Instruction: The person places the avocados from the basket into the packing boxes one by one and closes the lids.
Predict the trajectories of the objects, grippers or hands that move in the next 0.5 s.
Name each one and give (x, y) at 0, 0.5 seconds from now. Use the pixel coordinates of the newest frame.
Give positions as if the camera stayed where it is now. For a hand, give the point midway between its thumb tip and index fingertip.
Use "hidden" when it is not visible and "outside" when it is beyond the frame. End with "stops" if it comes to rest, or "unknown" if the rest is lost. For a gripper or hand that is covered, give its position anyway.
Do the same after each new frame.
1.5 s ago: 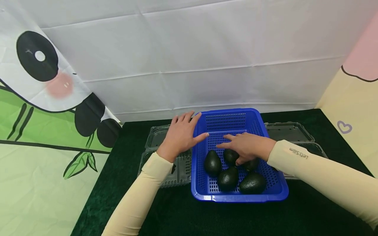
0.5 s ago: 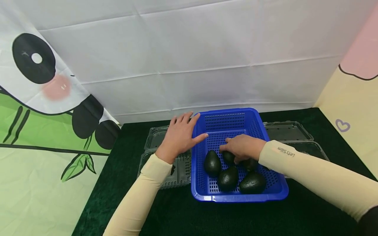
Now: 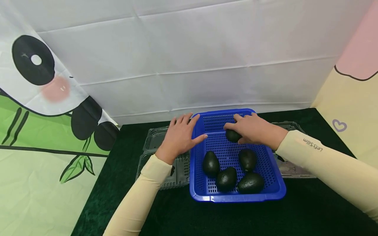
dark green avocado: (234, 134) (251, 119)
right hand: (225, 136) (242, 122)

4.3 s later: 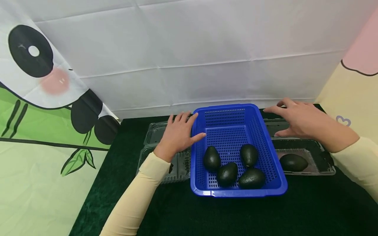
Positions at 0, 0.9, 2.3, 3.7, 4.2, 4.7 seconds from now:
dark green avocado: (249, 155) (249, 155) (247, 156) (289, 114) (306, 133) (302, 139)
right hand: (263, 124) (233, 150) (234, 160) (277, 120) (292, 135) (288, 138)

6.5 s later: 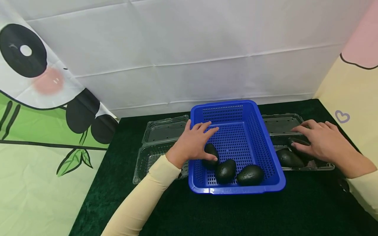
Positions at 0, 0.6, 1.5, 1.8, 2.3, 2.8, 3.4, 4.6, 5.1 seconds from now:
dark green avocado: (210, 156) (212, 157) (212, 157) (212, 157) (212, 149) (195, 134) (175, 137) (153, 153) (157, 156)
left hand: (212, 143) (213, 154) (212, 158) (212, 157) (212, 150) (195, 134) (175, 137) (152, 152) (154, 153)

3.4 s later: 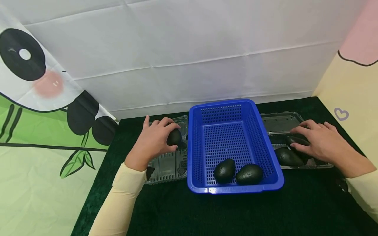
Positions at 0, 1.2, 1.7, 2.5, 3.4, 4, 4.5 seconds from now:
dark green avocado: (174, 137) (152, 153) (157, 157) (163, 164) stops
left hand: (174, 137) (151, 152) (154, 153) (173, 143) (215, 148) (227, 156) (231, 165)

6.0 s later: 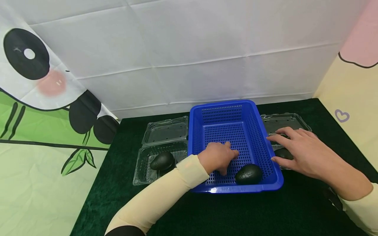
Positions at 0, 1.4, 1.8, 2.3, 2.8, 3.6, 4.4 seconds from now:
dark green avocado: (223, 168) (175, 144) (178, 152) stops
left hand: (226, 165) (176, 143) (175, 147) (183, 143) (214, 147) (241, 157) (245, 172)

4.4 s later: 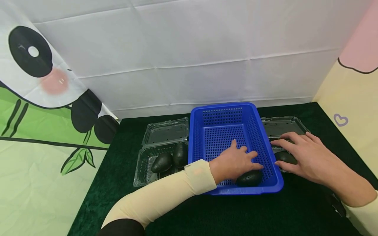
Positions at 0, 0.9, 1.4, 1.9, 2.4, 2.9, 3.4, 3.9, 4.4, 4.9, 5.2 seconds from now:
dark green avocado: (249, 176) (249, 176) (247, 175) (250, 176) (250, 176) (248, 173) (242, 164) (225, 145) (194, 136) (170, 142) (165, 152)
left hand: (245, 173) (244, 175) (242, 174) (245, 176) (246, 176) (244, 173) (239, 165) (222, 148) (192, 137) (168, 140) (164, 151)

